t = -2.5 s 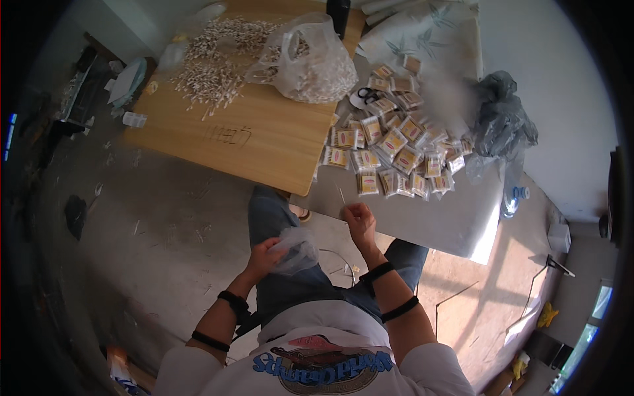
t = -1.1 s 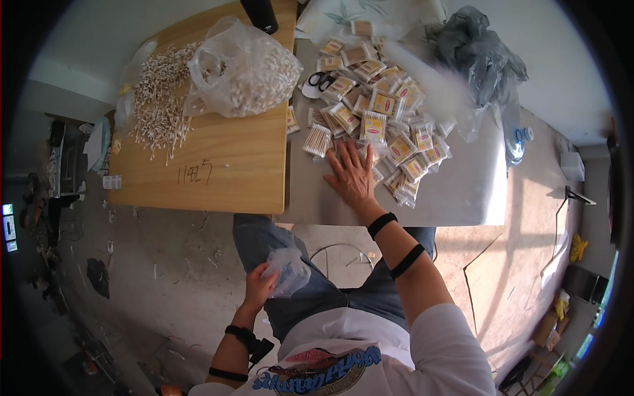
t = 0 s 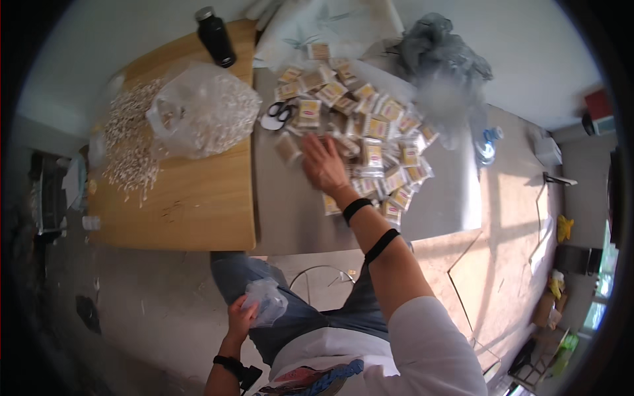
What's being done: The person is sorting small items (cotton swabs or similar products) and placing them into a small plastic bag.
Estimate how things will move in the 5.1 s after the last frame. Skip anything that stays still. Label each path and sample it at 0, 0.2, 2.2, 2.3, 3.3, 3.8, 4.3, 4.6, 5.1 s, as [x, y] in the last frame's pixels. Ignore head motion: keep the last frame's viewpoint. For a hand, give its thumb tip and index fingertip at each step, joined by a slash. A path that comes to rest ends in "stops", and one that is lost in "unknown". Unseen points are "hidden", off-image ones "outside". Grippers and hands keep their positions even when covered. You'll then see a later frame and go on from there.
small clear plastic bag: [265, 301] [263, 301] [320, 257] [322, 257] [339, 278] [343, 286] [344, 286] [341, 271] [343, 245]
cotton swab packet: [287, 148] [284, 161] stops
left hand: [257, 304]/[256, 301] [255, 302]/[255, 299] [288, 263]/[284, 242] [290, 264]/[287, 242] [323, 275]/[315, 257] [317, 287]/[314, 275] [324, 282]/[317, 279] [305, 274]/[298, 266] [323, 275]/[299, 252]
right hand: [308, 166]/[301, 149] [305, 209]/[301, 186] [353, 254]/[355, 242] [353, 256]/[354, 245] [355, 283]/[359, 269] [361, 269]/[373, 264] [361, 264]/[371, 259] [350, 264]/[380, 229] [350, 245]/[355, 223]

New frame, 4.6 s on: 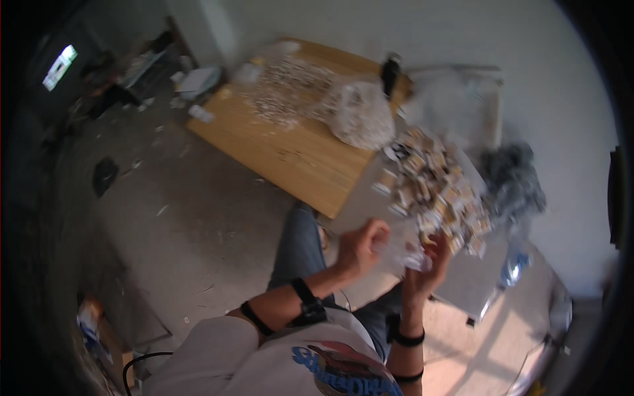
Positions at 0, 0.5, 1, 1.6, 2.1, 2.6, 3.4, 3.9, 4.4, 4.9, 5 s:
small clear plastic bag: [404, 249] [408, 242] [403, 241] [404, 244] [403, 245] [400, 244] [405, 246] [401, 250] [389, 251] [375, 256] [376, 257]
left hand: [377, 242]/[385, 228] [382, 255]/[389, 221] [380, 253]/[387, 221] [380, 254]/[390, 225] [377, 256]/[388, 227] [373, 251]/[383, 225] [386, 257]/[378, 226] [384, 260]/[379, 235] [366, 257]/[369, 236] [364, 254]/[363, 244] [360, 254]/[361, 245]
right hand: [411, 248]/[441, 234] [409, 249]/[419, 238] [399, 250]/[418, 237] [399, 253]/[414, 240] [400, 255]/[414, 241] [398, 256]/[410, 244] [404, 258]/[414, 247] [418, 258]/[415, 246] [402, 259]/[411, 255] [388, 267]/[396, 248] [391, 268]/[397, 249]

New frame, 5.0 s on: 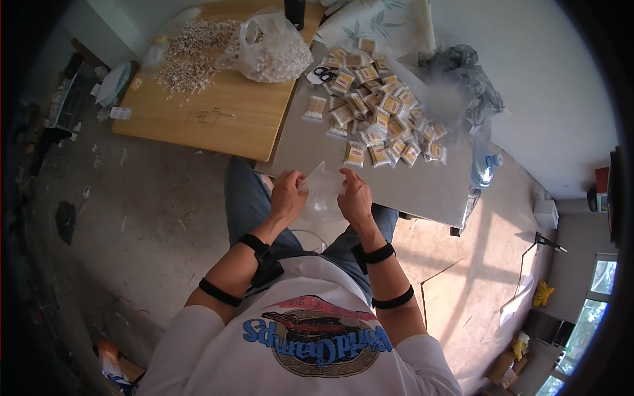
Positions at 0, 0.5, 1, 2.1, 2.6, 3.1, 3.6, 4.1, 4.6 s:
small clear plastic bag: [323, 186] [322, 190] [327, 172] [326, 165] [322, 164] [323, 163] [331, 167] stops
cotton swab packet: [380, 120] [380, 120] [380, 120] [380, 120] [380, 120] [380, 120] [381, 122] [337, 163] [337, 165]
left hand: [305, 188]/[303, 178] [304, 184]/[302, 174] [313, 184]/[307, 168] [307, 176]/[310, 171] [302, 174]/[303, 167] [311, 175]/[311, 164] [316, 175]/[316, 163] stops
right hand: [344, 193]/[343, 171] [341, 188]/[345, 172] [325, 193]/[321, 173] [321, 176]/[318, 169] [318, 178]/[317, 178] [344, 164]/[339, 157] [378, 130]/[385, 136] [341, 170]/[347, 165] [342, 171]/[349, 167]

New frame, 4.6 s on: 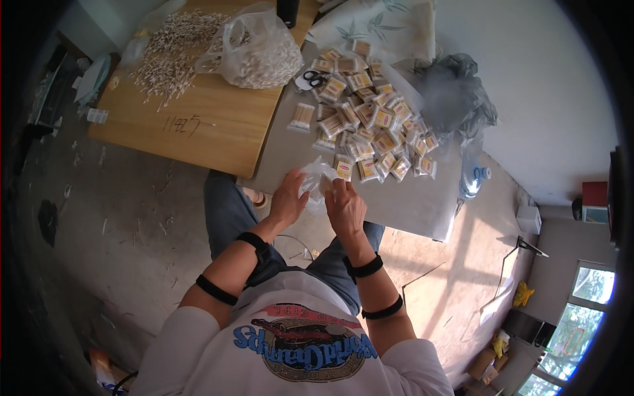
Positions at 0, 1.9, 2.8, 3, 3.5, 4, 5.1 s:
cotton swab packet: [325, 185] [313, 181] [316, 177] [312, 170] stops
cotton swab packet: [343, 168] [343, 168] [343, 168] [343, 168] [341, 168] [328, 185] hidden
right hand: [330, 191]/[337, 186] [310, 195]/[309, 181] [308, 187]/[307, 182] [330, 181]/[331, 176] [336, 174]/[353, 173] [325, 192]/[330, 182] [315, 197]/[316, 188]

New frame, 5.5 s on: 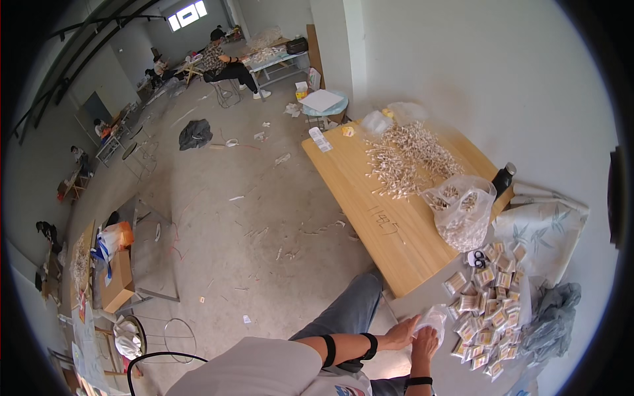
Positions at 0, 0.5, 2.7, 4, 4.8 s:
cotton swab packet: [469, 303] [469, 303] [469, 303] [469, 303] [465, 328]
left hand: [412, 338]/[419, 314] [419, 329]/[428, 326] [412, 327]/[423, 324] [380, 319]/[386, 318] [375, 329]/[379, 326]
right hand: [413, 338]/[420, 332] [419, 338]/[417, 346] [408, 336]/[409, 335] [454, 339]/[452, 337] [459, 330]/[456, 333]

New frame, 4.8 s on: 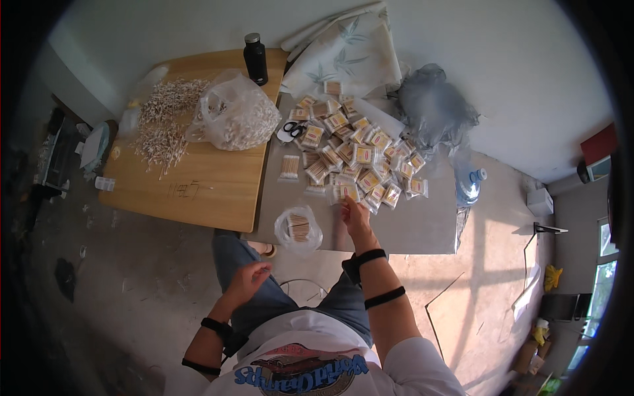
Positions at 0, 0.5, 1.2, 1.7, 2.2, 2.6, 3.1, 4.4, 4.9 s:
small clear plastic bag: [298, 230] [298, 230] [298, 230] [298, 230] [289, 218] [296, 223] [302, 217] [299, 223] [297, 223]
cotton swab packet: [345, 192] [302, 245] [284, 241] [301, 241] [294, 223] [308, 227] hidden [304, 232] [299, 232]
left hand: [268, 273]/[270, 266] [285, 234]/[298, 236] [268, 238]/[270, 235] [275, 240]/[271, 234] [280, 233]/[265, 215] [294, 231]/[286, 218] [300, 231]/[296, 219] [297, 231]/[297, 228] [298, 236]/[301, 234]
right hand: [346, 196]/[347, 200] [310, 243]/[304, 225] [299, 243]/[293, 241] [312, 236]/[312, 236] [307, 238]/[312, 234] [316, 220]/[312, 218] [319, 215]/[318, 207] [314, 235]/[316, 225] [318, 237]/[320, 231]

